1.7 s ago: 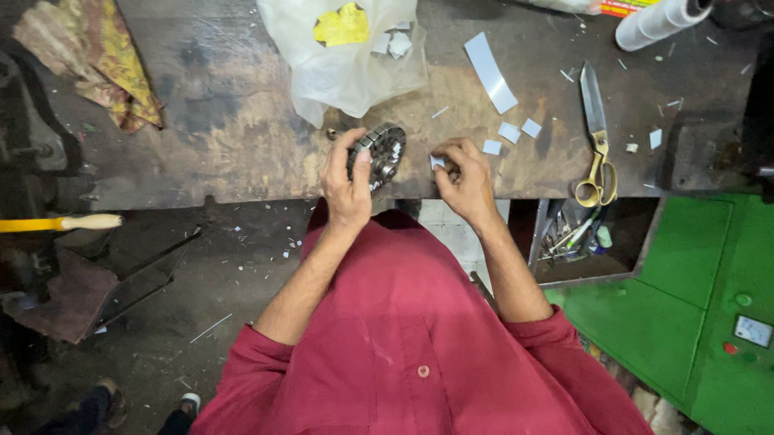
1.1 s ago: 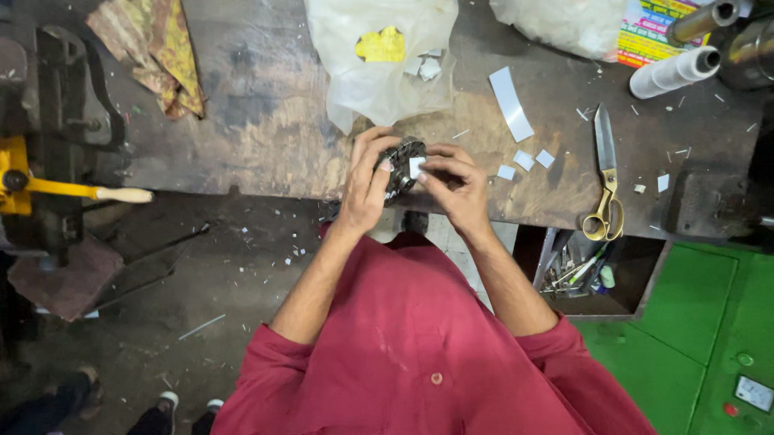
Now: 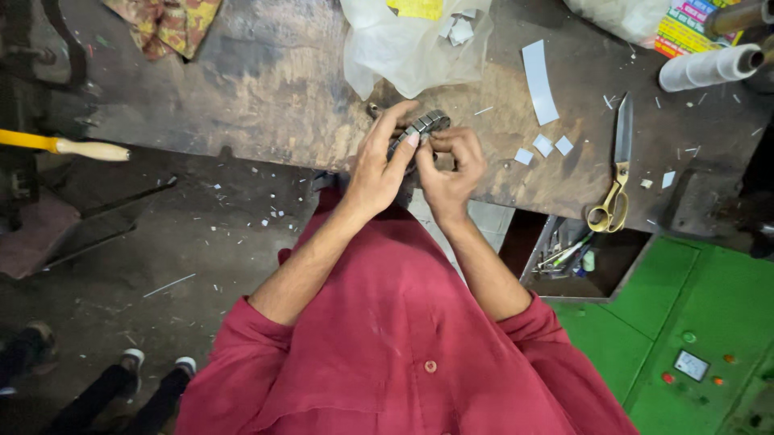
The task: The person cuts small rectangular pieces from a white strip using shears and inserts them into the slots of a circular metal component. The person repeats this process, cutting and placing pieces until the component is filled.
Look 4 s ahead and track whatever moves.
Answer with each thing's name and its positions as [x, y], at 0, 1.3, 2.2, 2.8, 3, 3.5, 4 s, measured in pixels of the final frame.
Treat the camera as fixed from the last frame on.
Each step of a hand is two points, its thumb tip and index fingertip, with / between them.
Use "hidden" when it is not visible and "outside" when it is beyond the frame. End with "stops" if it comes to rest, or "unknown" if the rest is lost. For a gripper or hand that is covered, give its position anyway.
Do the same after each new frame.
round slotted metal stator: [418, 138] [403, 144] [428, 168] [417, 155] [418, 161] [424, 162] [423, 152]
small white insulation piece: [524, 156] [524, 156] [420, 143] [420, 147] [420, 148] hidden hidden
left hand: [414, 137]/[414, 102] [406, 143]/[388, 103] [412, 156]/[422, 148] [410, 148]/[403, 114] [408, 146]/[402, 112] [421, 154]/[410, 118] [419, 142]/[404, 116]
right hand: [424, 142]/[430, 147] [484, 221]/[507, 192] [431, 161]/[436, 154] [426, 152]/[433, 154] [428, 165]/[434, 156] [445, 157]/[457, 133] [544, 174]/[554, 158]

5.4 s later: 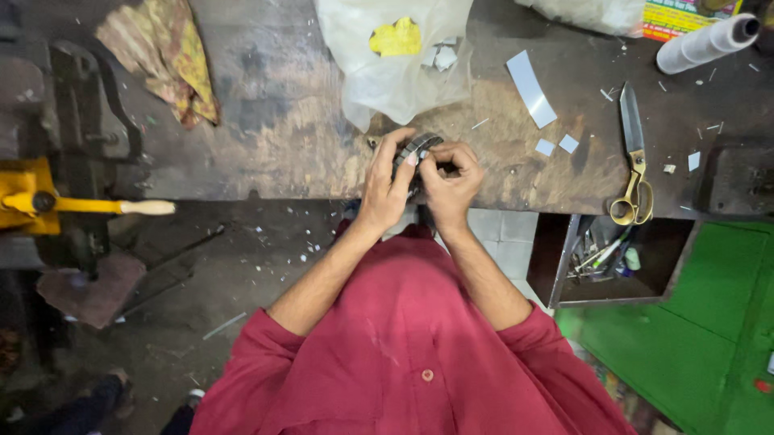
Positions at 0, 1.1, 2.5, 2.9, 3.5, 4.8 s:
round slotted metal stator: [417, 160] [398, 162] [402, 174] [412, 174] [403, 171] [391, 178]
small white insulation piece: [545, 146] [545, 146] [525, 201] [421, 170] [417, 165] hidden
small white insulation piece: [568, 144] [568, 144] [568, 144] [568, 144] [568, 144] [516, 168]
left hand: [410, 155]/[410, 129] [403, 157]/[382, 129] [391, 158]/[393, 149] [395, 164]/[404, 147] [390, 170]/[405, 144] [394, 173]/[368, 135]
right hand: [426, 155]/[430, 157] [526, 188]/[545, 165] [530, 213]/[529, 199] [426, 185]/[432, 169] [423, 171]/[427, 175] [492, 164]/[500, 154]

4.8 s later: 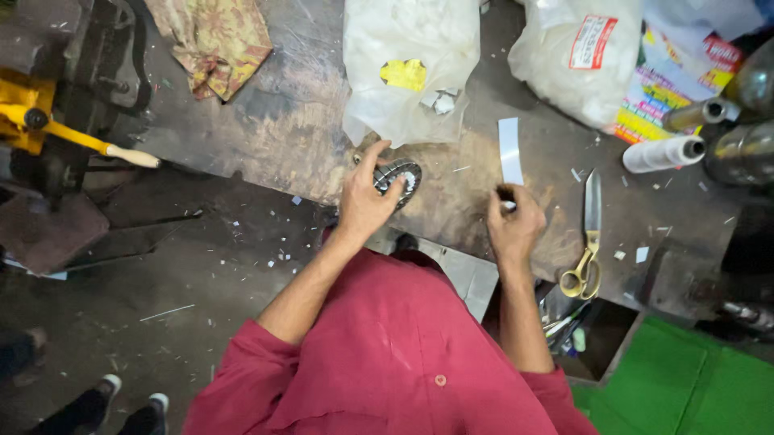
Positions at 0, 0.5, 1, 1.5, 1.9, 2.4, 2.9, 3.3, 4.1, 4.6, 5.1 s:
round slotted metal stator: [398, 182] [410, 186] [445, 198] [430, 178] [424, 182] [415, 182] [415, 182] [415, 182] [415, 182] [431, 192] [442, 184]
small white insulation piece: [508, 205] [522, 232] [527, 236] [521, 232] [502, 228] [497, 246] [504, 283] [454, 247] [436, 219] [434, 202] hidden
left hand: [402, 179]/[387, 141] [418, 176]/[411, 157] [449, 202]/[463, 172] [423, 180]/[432, 152] [427, 193]/[436, 169] [499, 249]/[501, 243] [499, 282]/[500, 273] [440, 254]/[447, 243] [408, 188]/[424, 157] [429, 185]/[434, 180] [435, 174]/[442, 175]
right hand: [488, 194]/[497, 187] [518, 241]/[522, 227] [520, 246]/[529, 232] [516, 236]/[529, 226] [497, 226]/[505, 220] [548, 276]/[552, 264] [499, 290]/[496, 267] [447, 265]/[453, 249] [438, 231]/[439, 232] [434, 214]/[436, 217] [440, 202]/[444, 206]

